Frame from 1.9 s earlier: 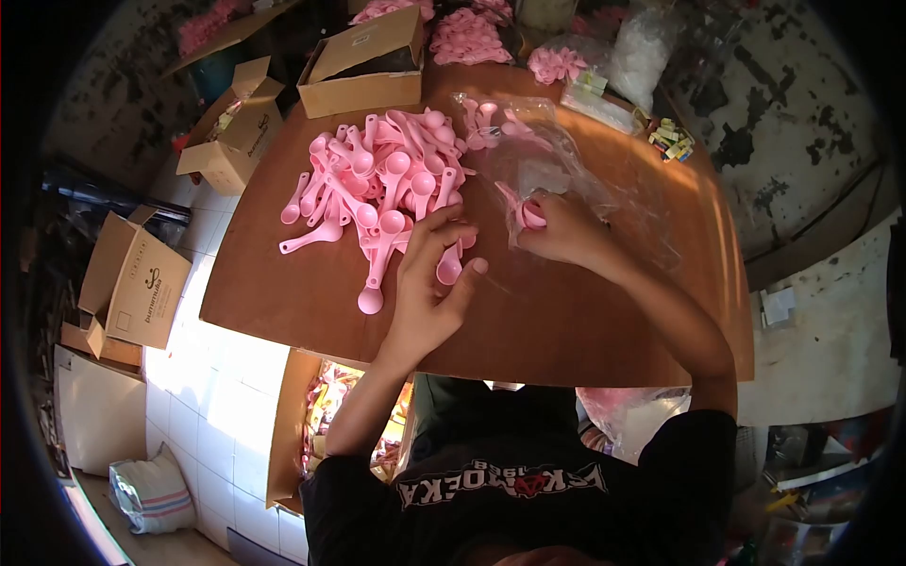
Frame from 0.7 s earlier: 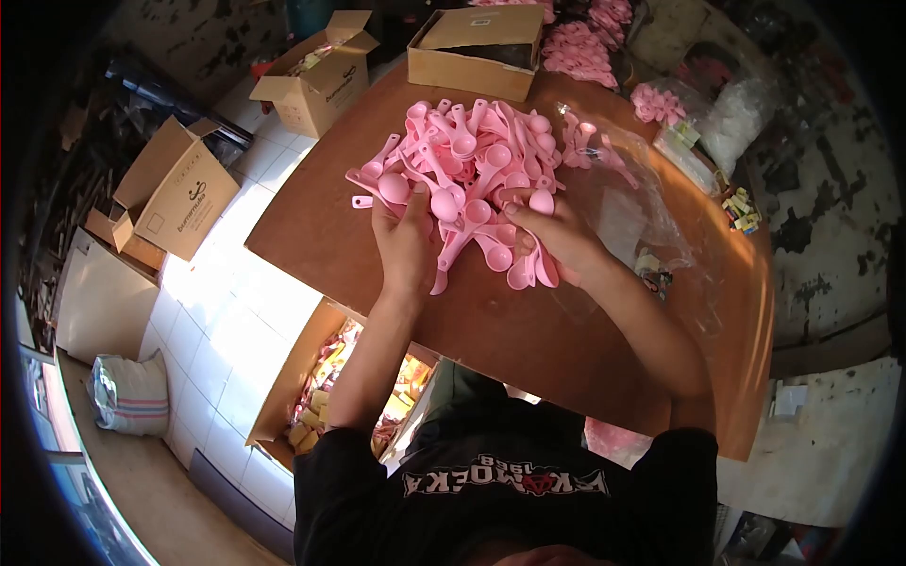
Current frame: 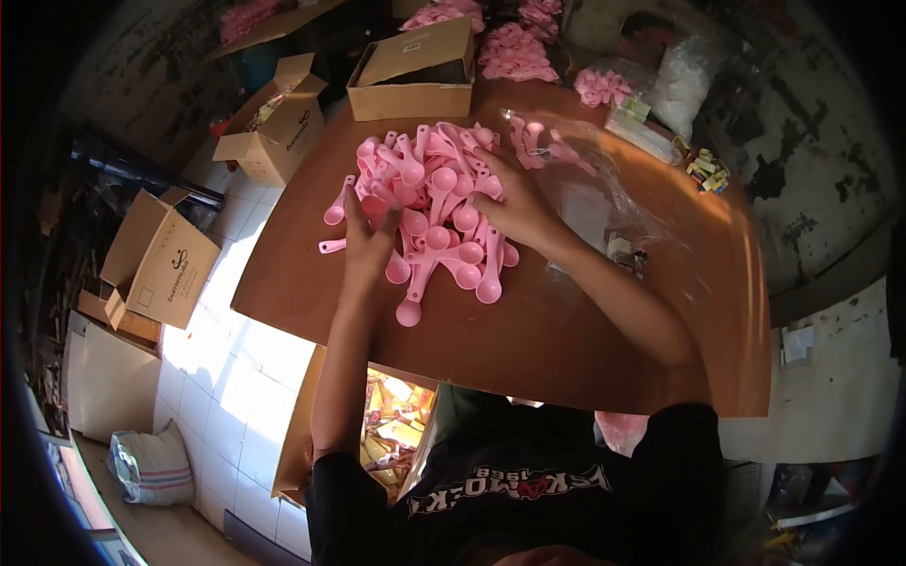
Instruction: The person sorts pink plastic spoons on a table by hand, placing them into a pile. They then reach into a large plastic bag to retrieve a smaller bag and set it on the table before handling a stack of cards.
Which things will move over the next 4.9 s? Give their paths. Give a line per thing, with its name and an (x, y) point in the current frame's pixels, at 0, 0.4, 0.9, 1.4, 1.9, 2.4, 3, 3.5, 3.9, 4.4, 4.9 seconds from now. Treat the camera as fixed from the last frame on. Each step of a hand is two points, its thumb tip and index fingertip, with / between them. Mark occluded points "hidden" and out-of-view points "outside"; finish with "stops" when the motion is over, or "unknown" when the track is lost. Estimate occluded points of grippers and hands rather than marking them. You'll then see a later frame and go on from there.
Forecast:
clear plastic bag: (587, 177) (587, 177) (579, 174) (567, 167) (582, 178) (610, 208) (610, 199) (611, 199) (619, 186) (615, 192) (581, 164)
handful of pink spoons: (528, 141) (528, 141) (528, 141) (515, 130) (536, 135) (572, 163) (562, 163) (569, 152) (587, 138) (588, 166) (588, 197)
left hand: (401, 206)/(361, 184) (398, 233)/(348, 198) (416, 301)/(384, 267) (416, 300)/(386, 268) (416, 303)/(388, 272) (419, 301)/(391, 271) (544, 151)/(553, 132) (514, 154)/(525, 134) (552, 117)/(548, 117) (536, 116)/(537, 116) (500, 96)/(501, 92)
right hand: (470, 197)/(476, 148) (597, 256)/(587, 240) (545, 142)/(546, 132) (511, 125)/(518, 118) (538, 150)/(538, 136) (573, 171)/(581, 139) (562, 172)/(561, 148) (570, 158)/(577, 135) (584, 136)/(597, 115) (588, 144)/(590, 129) (583, 190)/(585, 160)

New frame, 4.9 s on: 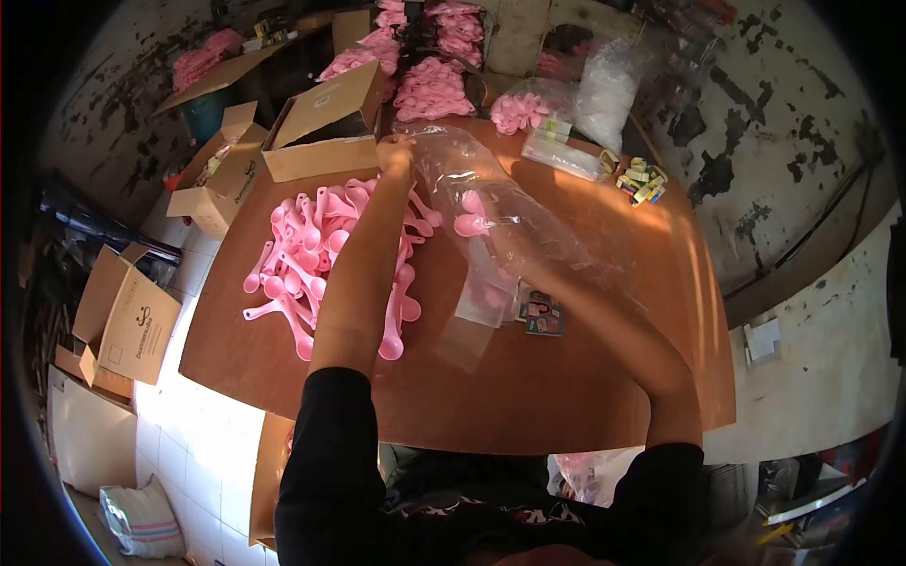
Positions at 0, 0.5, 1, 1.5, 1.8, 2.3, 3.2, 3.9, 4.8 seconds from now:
clear plastic bag: (495, 198) (464, 185) (445, 205) (445, 205) (445, 205) (458, 177) (459, 175) (467, 187) (467, 187)
handful of pink spoons: (481, 241) (584, 288) (409, 254) (343, 200) hidden hidden hidden hidden hidden
pink plastic spoon: hidden (479, 192) (479, 192) (479, 192) (479, 192) (479, 192) (464, 187) (627, 112) hidden
left hand: (405, 141)/(406, 136) (399, 129)/(388, 125) (405, 233)/(389, 193) (331, 197)/(312, 182) (346, 200)/(305, 170) (448, 365)/(455, 318) (451, 425)/(444, 395) (447, 419)/(444, 392) (449, 418)/(448, 396)
right hand: (477, 234)/(477, 200) (574, 281)/(560, 245) (389, 258)/(385, 207) (354, 194)/(367, 177) (348, 234)/(345, 198) (462, 222)/(460, 210) (473, 189)/(468, 185) (638, 127)/(637, 125) (544, 128)/(552, 119)

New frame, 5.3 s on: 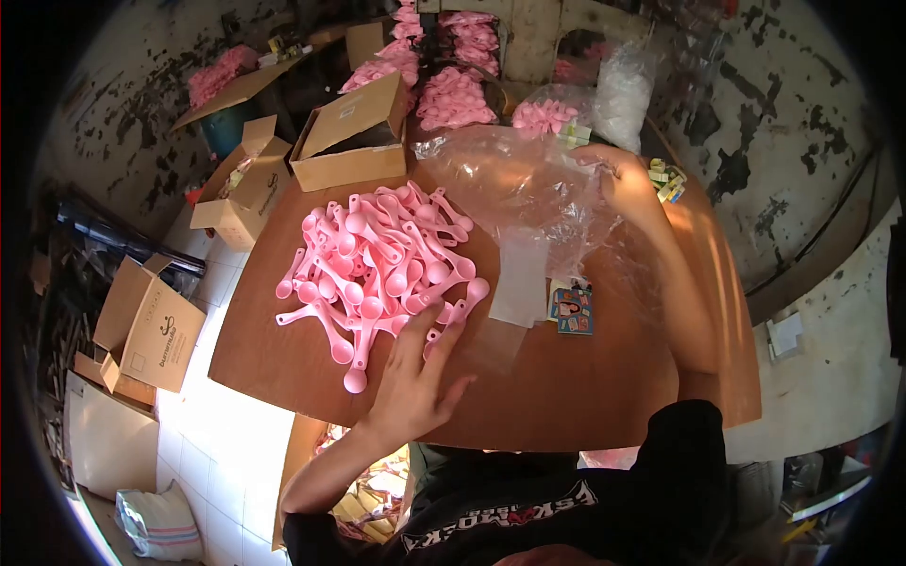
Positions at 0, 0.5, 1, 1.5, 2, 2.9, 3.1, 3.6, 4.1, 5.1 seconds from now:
clear plastic bag: (527, 187) (528, 179) (482, 202) (512, 241) (526, 364) (511, 337) (472, 366) (381, 494) hidden hidden
left hand: (469, 380)/(463, 321) (549, 218)/(565, 160) (498, 187)/(509, 184) (552, 343)/(575, 275) (553, 373)/(552, 349) (524, 357)/(542, 325) (490, 379)/(497, 347) (422, 472)/(416, 448) (431, 542)/(426, 525) (448, 472)/(441, 456)
right hand: (595, 175)/(572, 153) (608, 247)/(594, 194) (562, 276)/(593, 189) (565, 273)/(544, 259) (538, 415)/(538, 307) (567, 331)/(520, 287) (599, 237)/(571, 214) (631, 170)/(624, 163) (652, 195)/(640, 187) (643, 173)/(641, 171)

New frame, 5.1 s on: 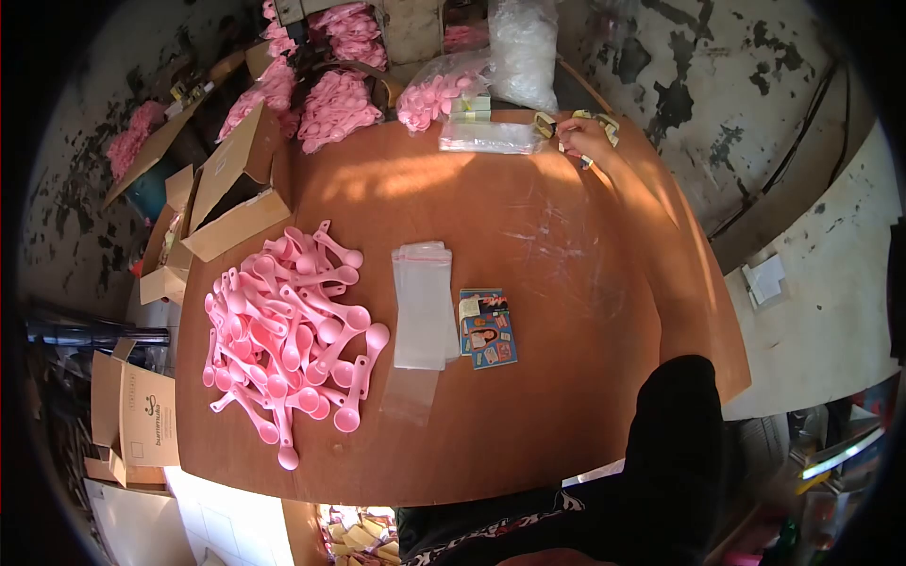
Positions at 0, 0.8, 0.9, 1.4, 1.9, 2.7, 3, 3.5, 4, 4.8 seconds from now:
clear plastic bag: hidden hidden hidden hidden hidden outside (107, 335) (319, 133) hidden hidden
large bag stuffed with clear plastic: (524, 54) (524, 54) (523, 65) (527, 57) (550, 44) (406, 125) (388, 147) (364, 189) (358, 219) (331, 224)
left hand: (404, 523)/(395, 507) (416, 469)/(406, 456) (416, 471)/(406, 458) (416, 484)/(405, 472) (412, 509)/(400, 495) outside (107, 420)/(79, 258) (330, 118)/(327, 46) (379, 110)/(364, 42) (291, 161)/(286, 105)
right hand: (558, 136)/(556, 133) (534, 106)/(564, 93) (530, 106)/(564, 94) (509, 100)/(543, 97) (548, 90)/(563, 88) (469, 196)/(477, 161) (456, 217)/(457, 179) (459, 223)/(455, 183) (394, 48)/(399, 11) (383, 58)/(385, 18)

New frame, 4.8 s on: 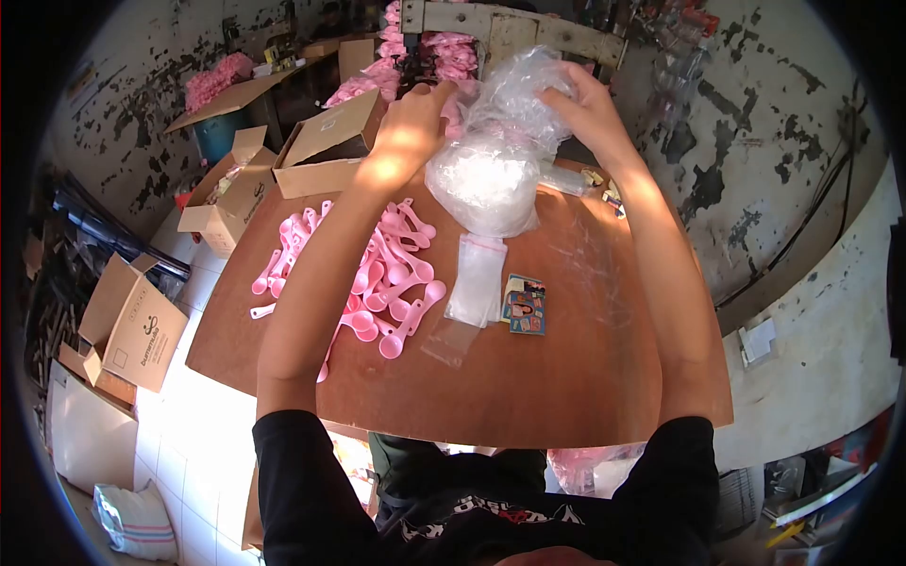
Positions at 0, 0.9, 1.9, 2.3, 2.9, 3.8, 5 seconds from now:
large bag stuffed with clear plastic: (495, 156) (503, 174) (491, 158) (492, 157) (505, 158) (493, 168) (515, 163)
left hand: (443, 128)/(453, 92) (495, 86)/(493, 85) (483, 101)/(491, 103) (472, 98)/(478, 95) (476, 106)/(475, 100) (475, 117)/(474, 111) (511, 186)/(484, 177)
right hand: (536, 90)/(537, 69) (529, 127)/(500, 119) (512, 106)/(506, 83) (489, 121)/(490, 113) (486, 163)/(488, 136) (457, 172)/(457, 154) (506, 153)/(491, 135)

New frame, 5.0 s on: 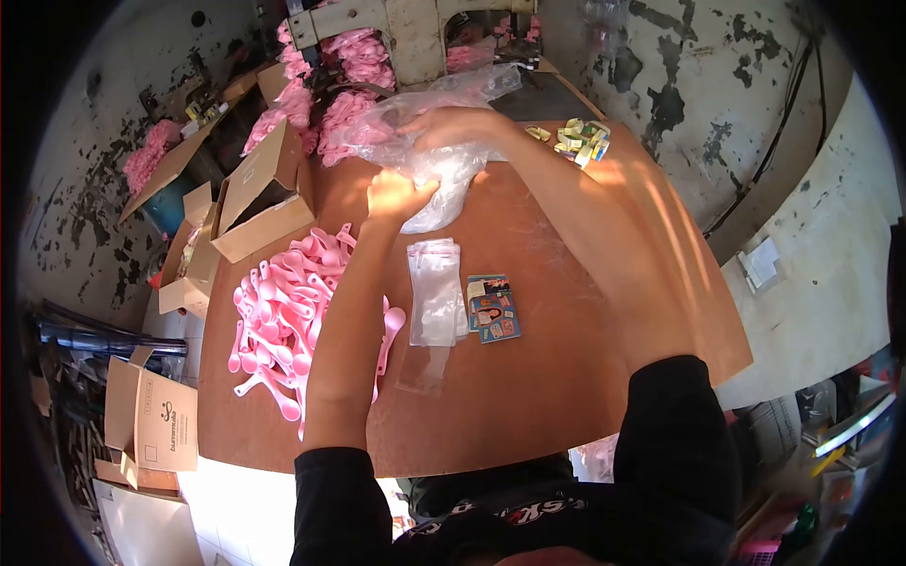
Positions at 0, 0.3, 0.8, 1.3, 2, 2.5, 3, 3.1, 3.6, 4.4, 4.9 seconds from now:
large bag stuffed with clear plastic: (432, 158) (424, 145) (424, 138) (555, 128) (624, 56) (563, 52) (502, 64) (513, 68) (505, 86) stops
stack of blue printed cards: (493, 308) (493, 308) (493, 308) (493, 308) (493, 308) (493, 308) (493, 308) (493, 308) (493, 308) (484, 303) (487, 290)
left hand: (438, 183)/(409, 181) (425, 183)/(415, 161) (386, 176)/(396, 153) (551, 150)/(528, 65) (414, 455)/(407, 450) (416, 442)/(406, 437) (417, 441)/(406, 435) (418, 440)/(407, 433) (412, 442)/(402, 438) (400, 465)/(393, 452) (397, 461)/(393, 446)
right hand: (418, 152)/(398, 136) (444, 197)/(429, 181) (495, 219)/(502, 156) (528, 233)/(561, 172) (587, 99)/(624, 99) (544, 101)/(580, 95) (523, 99)/(540, 94) (527, 99)/(541, 96) (514, 228)/(499, 189) (484, 343)/(450, 275) (491, 325)/(458, 260)

